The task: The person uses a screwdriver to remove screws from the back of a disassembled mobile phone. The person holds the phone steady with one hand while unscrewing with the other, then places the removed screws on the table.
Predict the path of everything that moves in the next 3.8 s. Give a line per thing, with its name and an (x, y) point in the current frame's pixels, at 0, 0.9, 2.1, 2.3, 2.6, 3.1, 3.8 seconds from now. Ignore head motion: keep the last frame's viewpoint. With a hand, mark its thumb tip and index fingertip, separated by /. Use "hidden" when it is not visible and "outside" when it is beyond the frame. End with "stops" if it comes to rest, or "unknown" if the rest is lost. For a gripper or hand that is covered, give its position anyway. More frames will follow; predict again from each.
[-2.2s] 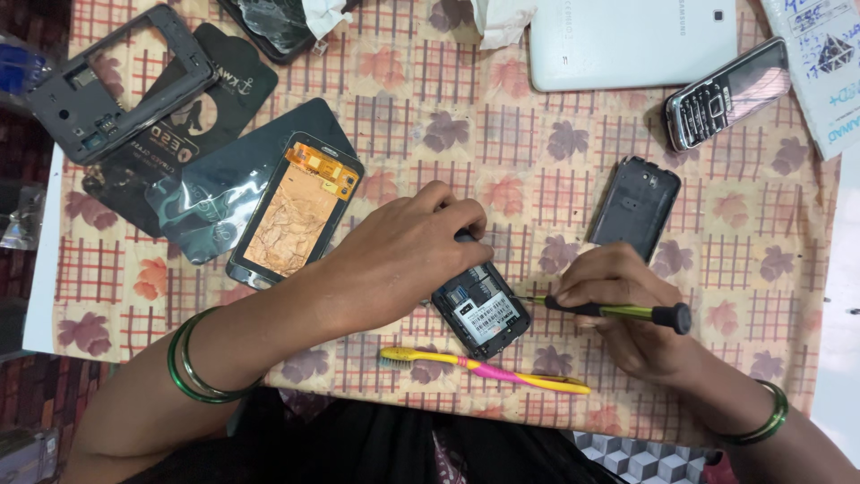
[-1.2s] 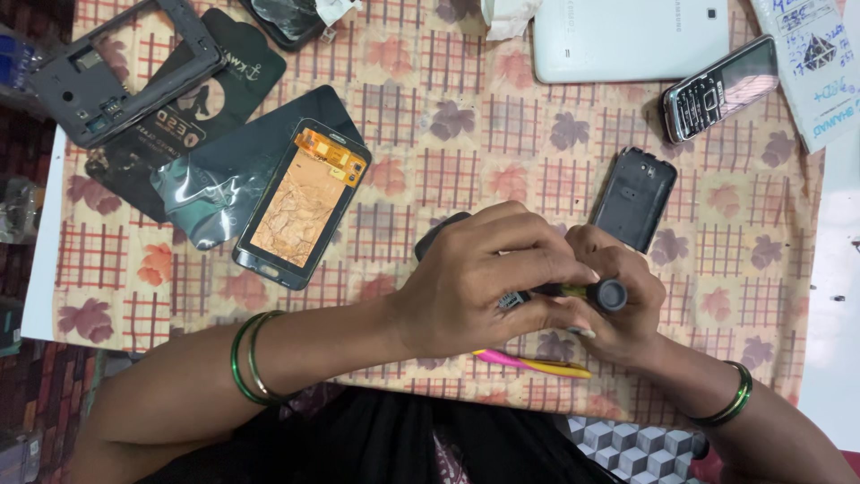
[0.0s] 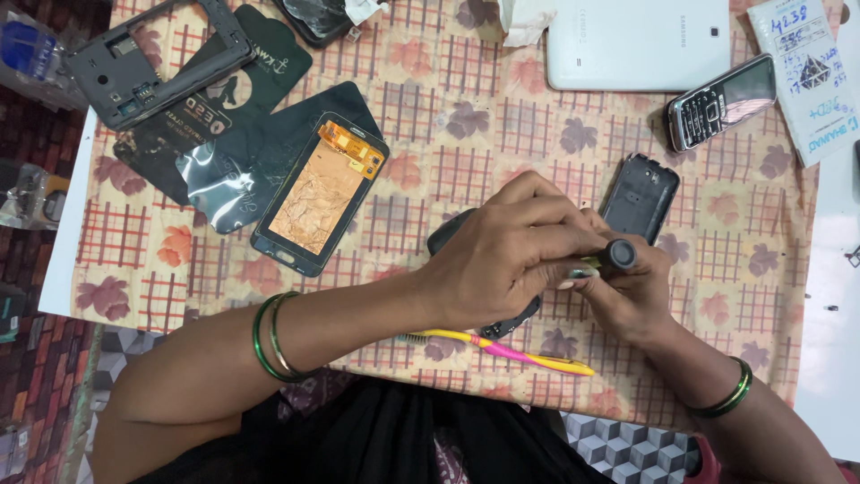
green and black screwdriver: (594, 261) (589, 264) (684, 264) (674, 263) (678, 265) (682, 266) (661, 255)
left hand: (584, 276)/(605, 251) (547, 258)/(604, 248) (435, 294)/(495, 242) (435, 291)/(499, 244) (437, 292)/(500, 244) (438, 293)/(502, 243) (449, 292)/(510, 219)
right hand: (569, 279)/(567, 269) (569, 274)/(556, 259) (632, 242)/(641, 234) (631, 244)/(637, 234) (631, 242)/(638, 233) (635, 239)/(643, 231) (633, 259)/(614, 245)

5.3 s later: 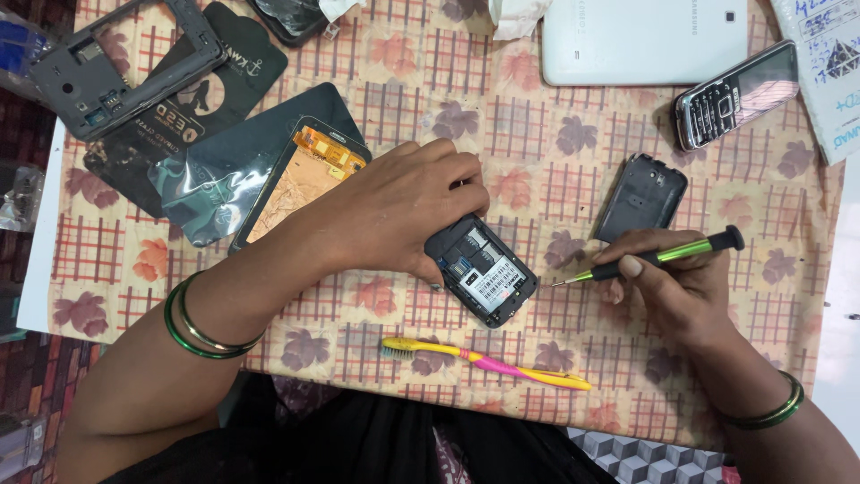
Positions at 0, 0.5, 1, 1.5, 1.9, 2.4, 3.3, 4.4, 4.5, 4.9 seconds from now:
green and black screwdriver: (653, 258) (644, 256) (642, 261) (648, 268) (631, 283) (622, 292) stops
black phone with open back: (477, 265) (477, 264) (477, 265) (477, 265) (484, 262) (486, 263) (486, 263) (485, 263) (489, 270) (494, 267)
left hand: (431, 286)/(473, 215) (433, 287)/(475, 215) (432, 286)/(473, 216) (436, 286)/(470, 213) (442, 285)/(466, 215) (444, 289)/(467, 215) (444, 289)/(471, 216) (450, 287)/(492, 209) (458, 296)/(504, 253) (480, 310)/(509, 325)
right hand: (627, 264)/(604, 257) (620, 257)/(600, 254) (616, 261)/(596, 255) (620, 271)/(597, 264) (606, 291)/(581, 284) (596, 298)/(575, 289) (595, 301)/(572, 291) stops

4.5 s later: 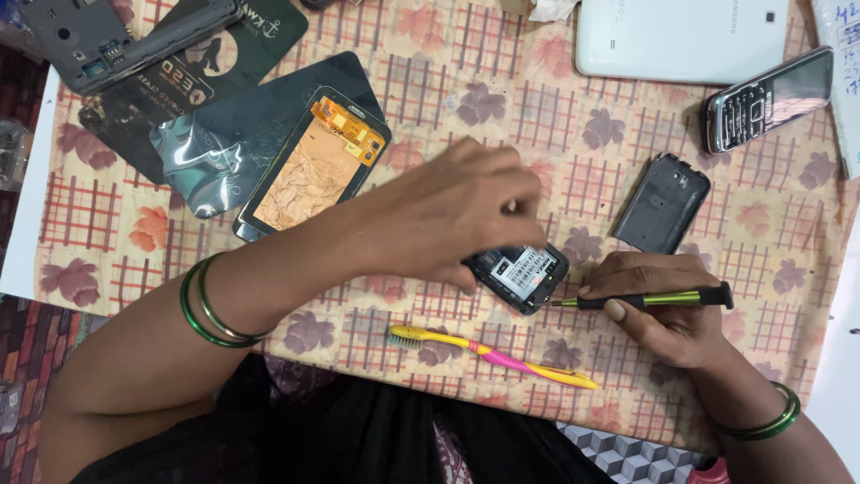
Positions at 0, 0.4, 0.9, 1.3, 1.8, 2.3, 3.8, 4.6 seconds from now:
green and black screwdriver: (642, 300) (642, 297) (655, 293) (648, 294) (646, 299) (636, 339) (600, 313) (610, 302)
black phone with open back: (512, 261) (519, 258) (520, 259) (520, 259) (519, 259) (520, 259) (473, 223) (473, 223)
left hand: (475, 285)/(528, 244) (497, 301)/(527, 318) (477, 333)/(523, 316) (471, 331)/(518, 312) (475, 328)/(517, 311) (473, 330)/(510, 313) (611, 347)/(596, 299) (600, 312)/(635, 286)
right hand: (610, 304)/(591, 293) (612, 302)/(592, 292) (630, 300)/(606, 285) (617, 300)/(596, 287) (615, 303)/(598, 292) (572, 335)/(572, 305) (561, 310)/(614, 287) (575, 313)/(580, 287)

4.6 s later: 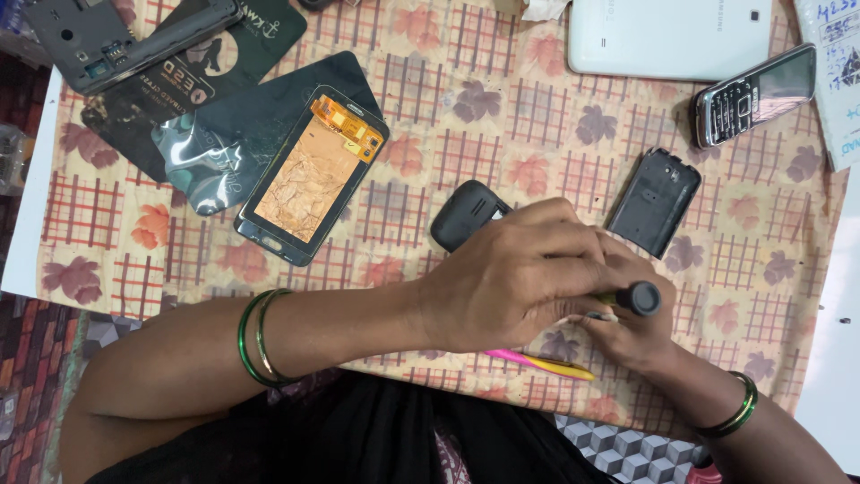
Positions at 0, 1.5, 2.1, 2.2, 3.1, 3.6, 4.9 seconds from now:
green and black screwdriver: (609, 297) (602, 358) (623, 340) (630, 338) (642, 330) (642, 335) (644, 321)
black phone with open back: (476, 222) (522, 271) (522, 272) (522, 272) (523, 273) (523, 274) (472, 213)
left hand: (600, 308)/(635, 283) (545, 279)/(548, 250) (540, 278)/(546, 248) (540, 278)/(549, 249) (539, 279)/(561, 247) (542, 281)/(557, 253) (583, 295)/(591, 270)
right hand: (573, 309)/(577, 283) (563, 353)/(564, 328) (582, 330)/(593, 313) (588, 324)/(600, 311) (596, 315)/(609, 297) (595, 318)/(607, 306) (597, 306)/(607, 290)

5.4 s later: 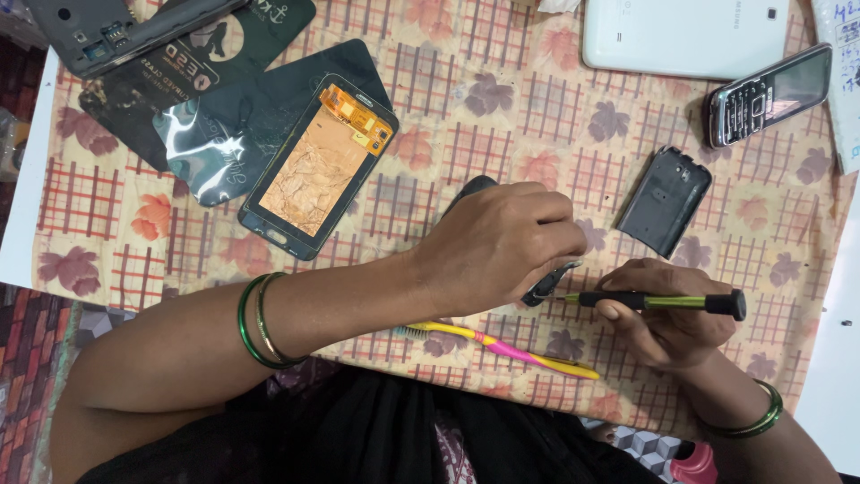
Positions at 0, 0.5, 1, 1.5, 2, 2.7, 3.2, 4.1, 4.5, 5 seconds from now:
green and black screwdriver: (650, 301) (646, 306) (645, 313) (646, 328) (639, 326) (615, 286) (619, 289) (622, 283) (616, 273) (617, 275)
black phone with open back: (511, 245) (511, 244) (513, 245) (485, 212) stops
left hand: (570, 257)/(573, 248) (573, 258)/(576, 249) (575, 262)/(578, 252) (606, 333)/(625, 289) (609, 333)/(635, 292) (622, 301)/(639, 271) (616, 307)/(625, 278) (609, 303)/(639, 272) (592, 291)/(621, 272) (611, 301)/(629, 270)
right hand: (610, 298)/(654, 273) (595, 288)/(624, 283) (587, 293)/(624, 280) (581, 313)/(612, 283) (579, 316)/(607, 280) (595, 291)/(593, 274) (592, 298)/(598, 273) (590, 296)/(599, 283) (584, 294)/(601, 279) (588, 291)/(597, 289)

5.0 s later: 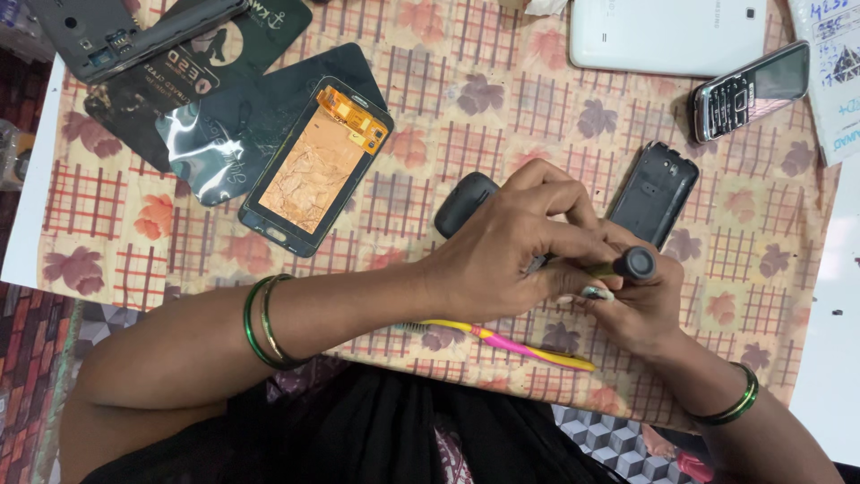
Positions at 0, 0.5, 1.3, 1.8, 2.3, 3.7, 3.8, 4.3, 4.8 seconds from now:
left hand: (599, 294)/(616, 264) (593, 299)/(610, 265) (592, 305)/(613, 274) (605, 318)/(617, 273) (594, 316)/(607, 273) (583, 290)/(629, 264) (587, 295)/(622, 271) (593, 287)/(618, 251) (587, 292)/(611, 267)
right hand: (579, 287)/(588, 284) (577, 295)/(584, 271) (592, 291)/(590, 281) (588, 289)/(580, 272) (584, 302)/(586, 271) (587, 287)/(573, 261) (580, 279)/(581, 275) (572, 282)/(568, 272) (585, 288)/(580, 285)

